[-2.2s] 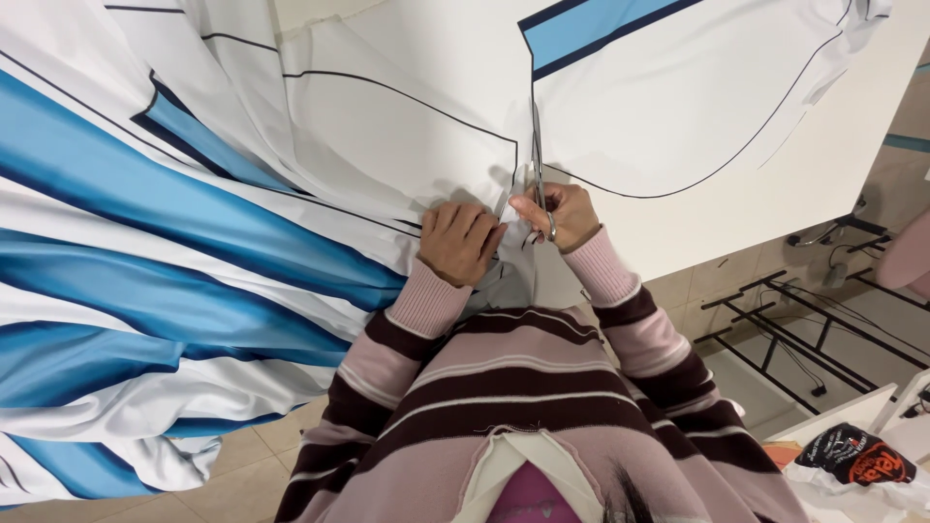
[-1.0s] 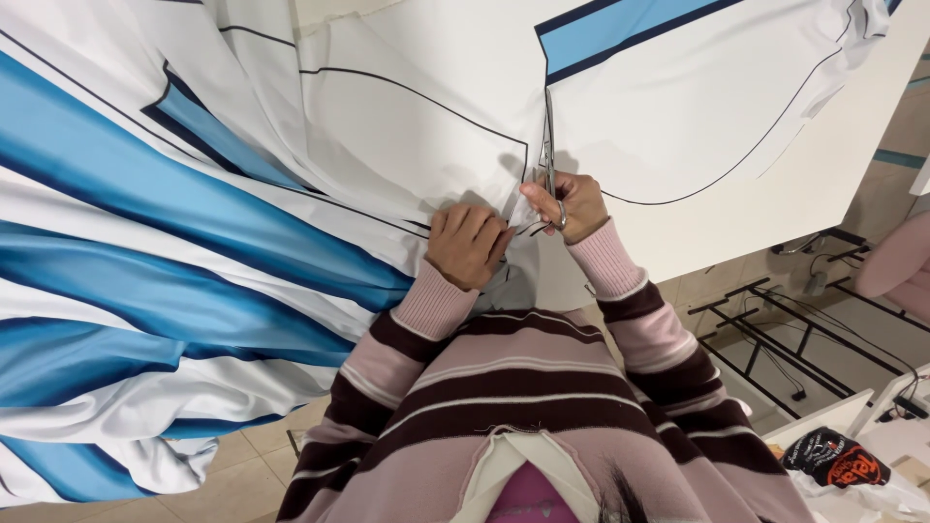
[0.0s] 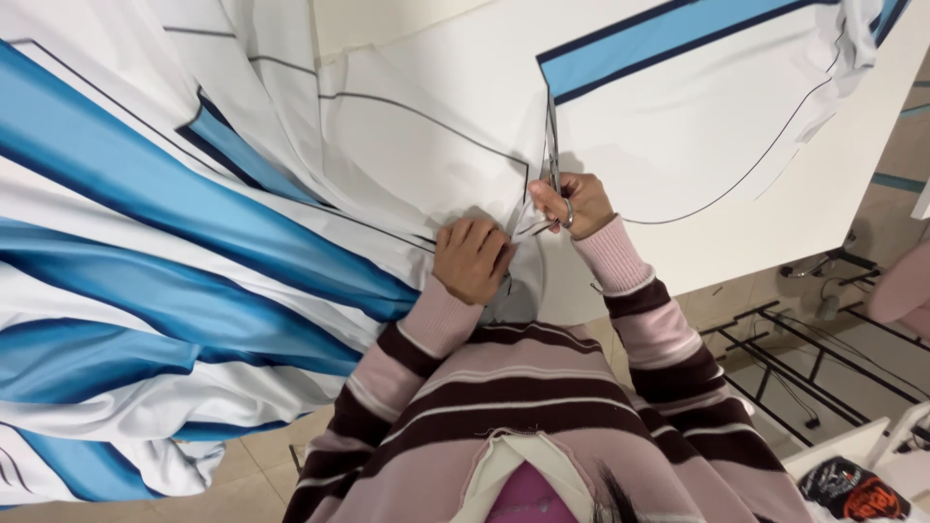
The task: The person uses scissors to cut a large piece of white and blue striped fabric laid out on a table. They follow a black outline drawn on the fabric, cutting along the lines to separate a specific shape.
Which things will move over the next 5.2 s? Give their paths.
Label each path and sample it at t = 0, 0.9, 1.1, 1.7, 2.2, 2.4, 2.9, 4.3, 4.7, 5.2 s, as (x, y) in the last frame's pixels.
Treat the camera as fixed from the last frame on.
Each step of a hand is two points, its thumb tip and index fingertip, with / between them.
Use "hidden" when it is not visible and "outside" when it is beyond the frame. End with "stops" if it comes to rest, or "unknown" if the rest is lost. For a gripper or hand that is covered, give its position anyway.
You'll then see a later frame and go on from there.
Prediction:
metal scissors: (554, 157) (556, 162) (553, 159) (561, 137) (568, 123) (568, 126) (572, 98) (622, 225) (779, 126) (756, 78)
large white and blue striped fabric: (337, 211) (349, 190) (341, 195) (332, 207) (333, 204) (333, 208) (339, 199) (340, 142) (349, 166) (339, 148)
left hand: (513, 247)/(503, 240) (623, 323)/(625, 315) (622, 342)/(620, 336) (607, 365)/(610, 361) (605, 361)/(611, 357) (604, 362)/(610, 357) (606, 361)/(610, 359) (571, 338)/(576, 340) (545, 229)/(560, 183) (415, 132)/(363, 87)
right hand: (532, 183)/(539, 205) (527, 188)/(537, 203) (530, 189)/(538, 202) (545, 178)/(558, 180) (552, 170)/(571, 164) (552, 172)/(572, 166) (555, 151)/(574, 143) (586, 234)/(642, 188) (732, 127)/(783, 102) (720, 98)/(780, 57)

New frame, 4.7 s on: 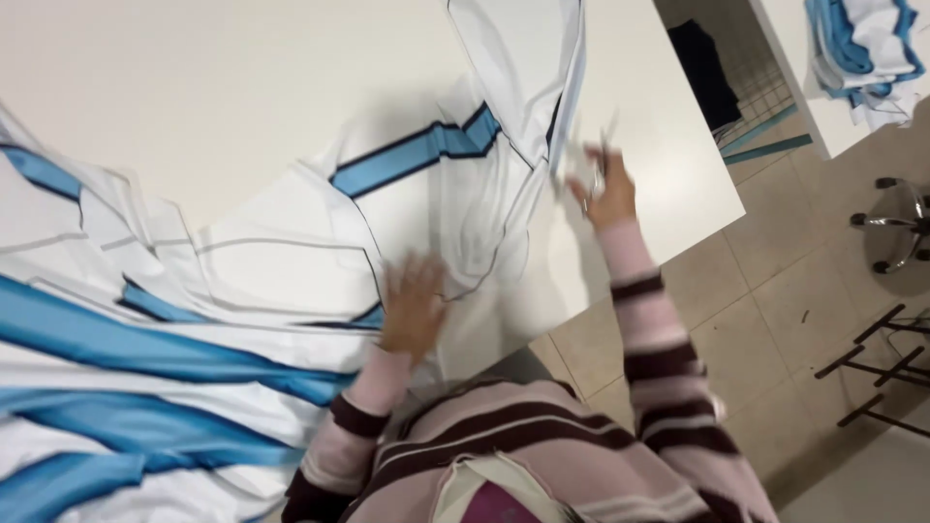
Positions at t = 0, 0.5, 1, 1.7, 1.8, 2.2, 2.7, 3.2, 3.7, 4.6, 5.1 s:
metal scissors: (600, 167) (575, 140) (591, 196) (579, 182) (569, 155) (589, 231) (605, 209) (498, 318) (437, 284) stops
large white and blue striped fabric: (262, 298) (263, 288) (301, 297) (301, 282) (300, 278) (291, 297) (279, 325) (281, 326) (245, 303) (256, 288) (258, 294)
left hand: (448, 304)/(442, 264) (326, 261)/(282, 243) (343, 229)/(310, 201) (340, 192)/(302, 164) (306, 181)/(267, 156) (382, 289)/(361, 252) (366, 313)/(349, 282) (389, 299)/(391, 287) (403, 258)/(399, 248) (396, 250)/(395, 240) (396, 252)/(396, 242)
right hand: (566, 180)/(592, 150) (560, 162)/(581, 122) (581, 213)/(596, 184) (586, 200)/(584, 168) (581, 184)/(575, 144) (592, 235)/(574, 215) (614, 212)/(601, 176) (496, 343)/(491, 327) (430, 303)/(436, 313) (417, 301)/(433, 310) (421, 308)/(439, 318)

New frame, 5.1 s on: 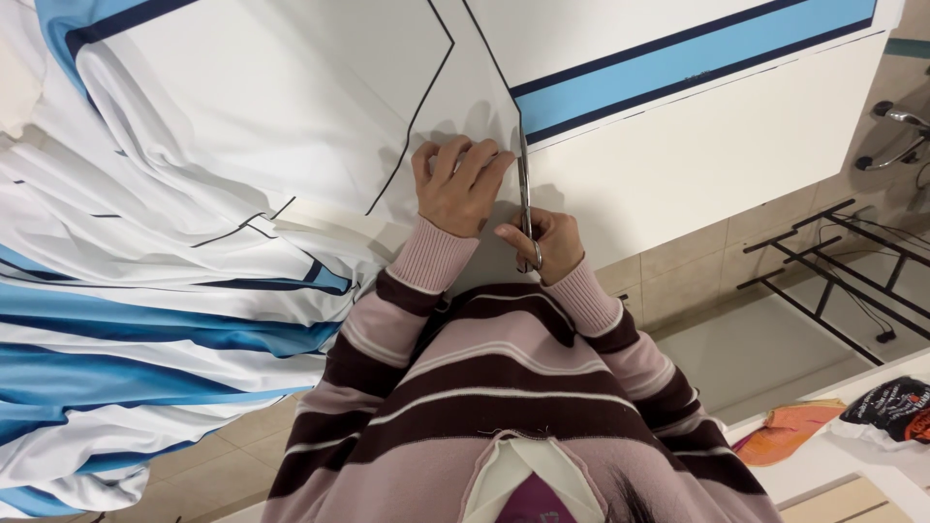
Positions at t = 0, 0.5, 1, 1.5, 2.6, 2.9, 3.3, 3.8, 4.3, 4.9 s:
metal scissors: (525, 195) (529, 181) (531, 180) (537, 179) (559, 161) (564, 162) (556, 145) (557, 140) (551, 120) (553, 117)
left hand: (495, 162)/(503, 151) (496, 172)/(504, 155) (492, 172)/(503, 157) (497, 172)/(504, 160) (502, 173)/(508, 166) (503, 173)/(507, 167) stops
right hand: (498, 230)/(513, 241) (505, 214)/(515, 228) (505, 213)/(518, 226) (518, 217)/(521, 226) (548, 208)/(566, 205) (553, 210)/(573, 208) (545, 191)/(556, 191) (548, 191)/(564, 192) (539, 172)/(552, 171) (541, 171)/(558, 173)

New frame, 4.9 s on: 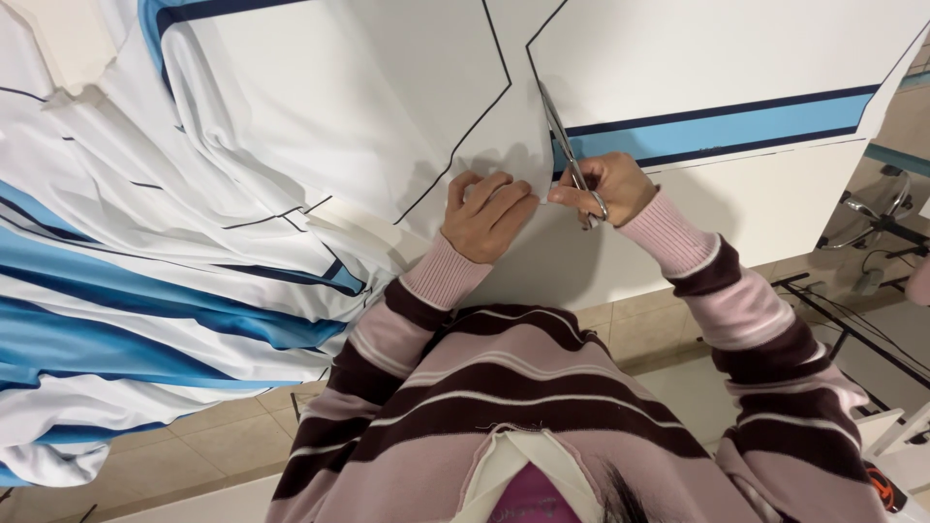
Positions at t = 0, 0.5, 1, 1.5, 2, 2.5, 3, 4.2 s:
metal scissors: (567, 150) (565, 134) (566, 127) (567, 117) (565, 114) (731, 123) outside (577, 210)
large white and blue striped fabric: (315, 189) (316, 189) (317, 188) (319, 188) (319, 187) (287, 176) (290, 115) (274, 214)
left hand: (525, 197)/(529, 192) (528, 199)/(531, 195) (531, 201)/(533, 198) (532, 204)/(535, 198) (536, 202)/(537, 197) (397, 76)/(391, 38) (431, 28)/outside (492, 193)/(469, 139)
right hand: (552, 198)/(566, 201) (549, 180)/(566, 186) (549, 173)/(563, 177) (548, 162)/(564, 169) (545, 159)/(566, 168) (687, 139)/(737, 101) outside (555, 235)/(564, 202)

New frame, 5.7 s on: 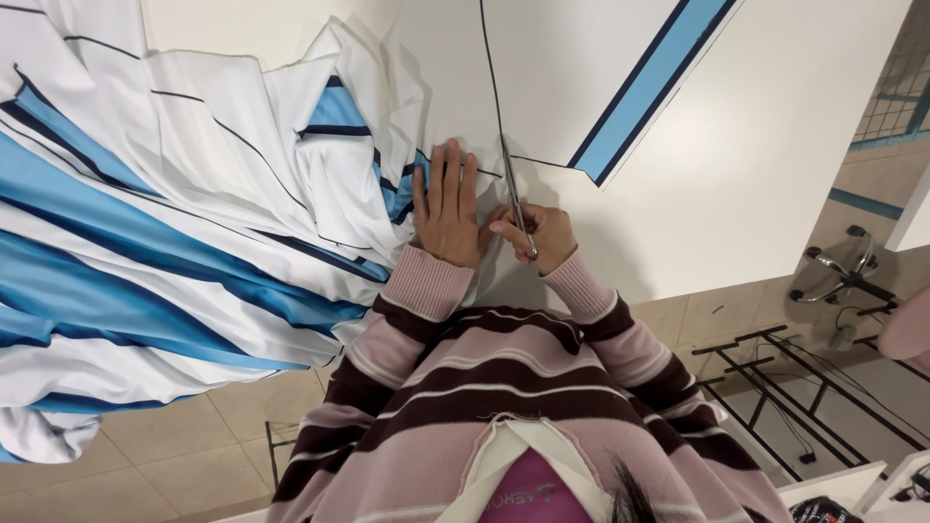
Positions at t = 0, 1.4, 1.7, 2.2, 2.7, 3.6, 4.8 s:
metal scissors: (514, 196) (513, 169) (515, 165) (513, 150) (516, 142) (519, 123) (517, 110)
left hand: (499, 199)/(465, 155) (501, 206)/(463, 161) (504, 206)/(465, 161) (505, 208)/(466, 162) (504, 209)/(466, 162) (506, 212)/(470, 164) (510, 215)/(474, 164)
right hand: (493, 225)/(507, 232) (493, 191)/(504, 211) (491, 190)/(504, 206) (493, 179)/(503, 197) (494, 174)/(512, 191) (497, 153)/(518, 171) (495, 137)/(506, 155)

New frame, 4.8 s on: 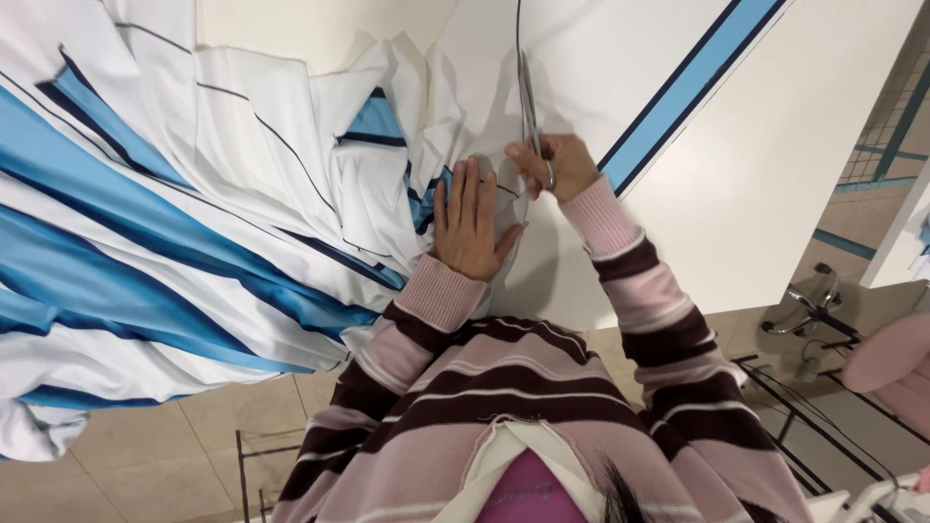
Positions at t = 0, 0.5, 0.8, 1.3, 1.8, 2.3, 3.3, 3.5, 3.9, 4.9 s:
metal scissors: (530, 123) (594, 208) (624, 247) (555, 295) (544, 259) (546, 255) (543, 245) (541, 243) (542, 243) (539, 231)
large white and blue striped fabric: (308, 214) (283, 230) (300, 232) (318, 244) (321, 249) stops
left hand: (518, 225)/(487, 174) (482, 246)/(480, 186) (493, 305)/(511, 262) (494, 263)/(503, 249) (496, 274)/(513, 258) (501, 281)/(516, 267) (498, 284)/(514, 271) stops
right hand: (508, 148)/(517, 166) (569, 222)/(600, 195) (601, 261)/(630, 241) (542, 318)/(545, 303) (536, 288)/(538, 286) (535, 284)/(544, 282) (531, 276)/(540, 277) (529, 275)/(542, 276) (530, 274)/(537, 276) (521, 260)/(542, 270)

